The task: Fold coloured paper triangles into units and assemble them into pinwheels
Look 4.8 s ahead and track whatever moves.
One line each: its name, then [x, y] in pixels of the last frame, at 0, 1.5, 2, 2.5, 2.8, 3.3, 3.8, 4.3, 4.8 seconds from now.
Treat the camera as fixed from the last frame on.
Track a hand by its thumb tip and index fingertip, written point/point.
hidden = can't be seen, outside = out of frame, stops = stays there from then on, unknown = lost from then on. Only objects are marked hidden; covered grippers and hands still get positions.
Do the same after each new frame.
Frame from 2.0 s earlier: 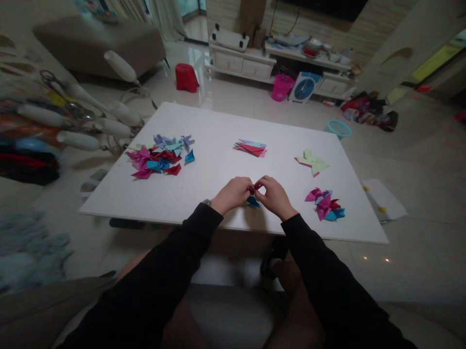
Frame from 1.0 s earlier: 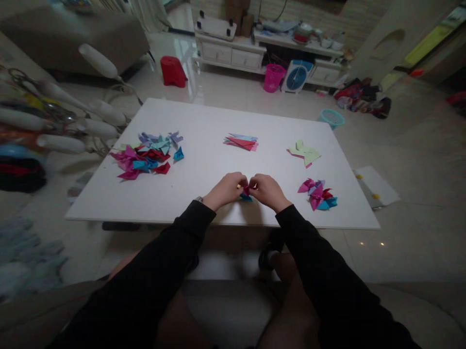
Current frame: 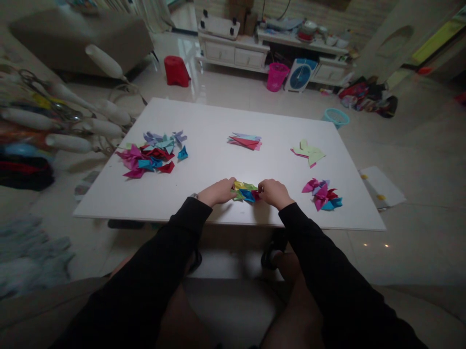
blue folded paper unit: [183, 154] [183, 154] [183, 154] [183, 154] [186, 152] [246, 170] [249, 174] [246, 165] [244, 167]
right hand: [261, 194]/[260, 194] [255, 200]/[257, 198] [254, 196]/[256, 196] [263, 190]/[264, 191] [271, 191]/[271, 193] [264, 175]/[262, 174] [253, 174]/[252, 176] [249, 167]/[250, 170] [245, 171]/[246, 172]

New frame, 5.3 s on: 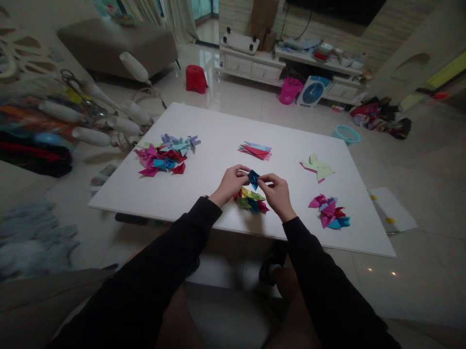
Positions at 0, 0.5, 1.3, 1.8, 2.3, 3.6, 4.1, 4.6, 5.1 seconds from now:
blue folded paper unit: [253, 178] [255, 176] [255, 176] [256, 177] [251, 183] [249, 188] stops
red folded paper unit: [179, 169] [179, 169] [179, 169] [179, 169] [179, 169] hidden [253, 188] [255, 191] [267, 187]
left hand: [252, 179]/[251, 173] [253, 180]/[254, 174] [255, 182]/[254, 174] [250, 182]/[251, 171] [237, 172]/[237, 166] unknown
right hand: [259, 180]/[257, 181] [256, 183]/[255, 182] [259, 180]/[258, 182] [261, 180]/[260, 181] [255, 183]/[254, 186] [265, 186]/[264, 189] [261, 187]/[259, 187] [257, 191]/[255, 192] [270, 185]/[270, 188]

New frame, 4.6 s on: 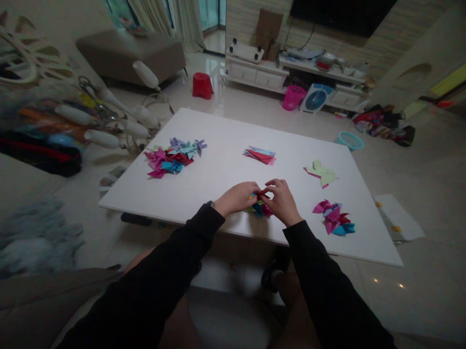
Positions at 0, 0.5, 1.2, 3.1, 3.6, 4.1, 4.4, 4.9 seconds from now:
red folded paper unit: [261, 195] [271, 191] [265, 195] stops
blue folded paper unit: [177, 167] [177, 167] [177, 167] [177, 167] [197, 169] [218, 172] [247, 185] [257, 188]
left hand: [256, 197]/[262, 197] [251, 189]/[260, 188] [246, 188]/[253, 188] unknown
right hand: [262, 194]/[261, 196] [274, 189]/[274, 192] [268, 193]/[269, 195] [272, 192]/[272, 191] [272, 192]/[272, 192] [269, 189]/[268, 189] [260, 187]/[259, 186] [258, 190]/[256, 189]

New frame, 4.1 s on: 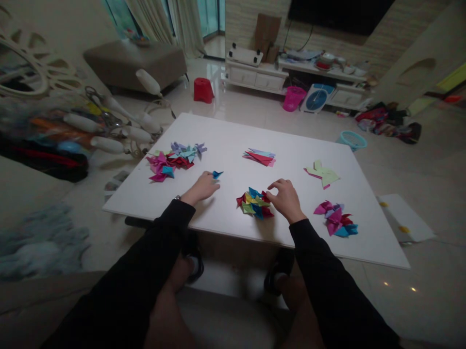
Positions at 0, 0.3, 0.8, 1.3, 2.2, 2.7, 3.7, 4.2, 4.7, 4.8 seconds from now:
blue folded paper unit: [217, 174] [245, 187] [255, 190] [257, 192] [278, 208] [273, 206] stops
left hand: [218, 185]/[217, 180] [243, 196]/[247, 192] [250, 199]/[256, 196] [252, 202]/[258, 198] [247, 195]/[253, 192] [246, 195]/[251, 192] [255, 210]/[263, 187] [251, 210]/[257, 187] [244, 214]/[254, 190] [244, 214]/[254, 190]
right hand: [268, 191]/[268, 191] [259, 190]/[258, 188] [256, 192]/[255, 191] [258, 192]/[257, 194] [281, 206]/[280, 206] [276, 205]/[276, 205] [241, 211]/[233, 195] [239, 214]/[231, 198] stops

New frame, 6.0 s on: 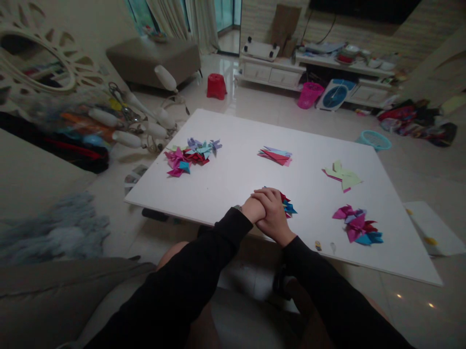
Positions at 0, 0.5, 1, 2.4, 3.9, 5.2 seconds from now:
left hand: [265, 210]/[275, 187] [265, 209]/[276, 185] [265, 208]/[273, 185] [257, 214]/[273, 195] [264, 213]/[275, 191] [231, 175]/[229, 168]

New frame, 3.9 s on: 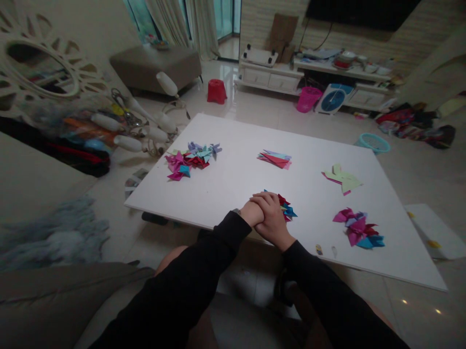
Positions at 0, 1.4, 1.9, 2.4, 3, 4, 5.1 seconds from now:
red folded paper unit: [199, 162] [199, 162] hidden hidden [292, 200] [301, 203] [292, 211]
left hand: [264, 217]/[274, 194] [230, 178]/[228, 172] unknown
right hand: [256, 218]/[248, 202] [257, 211]/[252, 197] [269, 208]/[266, 203] [276, 205]/[274, 200] [297, 200]/[293, 197] [304, 203]/[303, 205] [288, 192]/[292, 173]

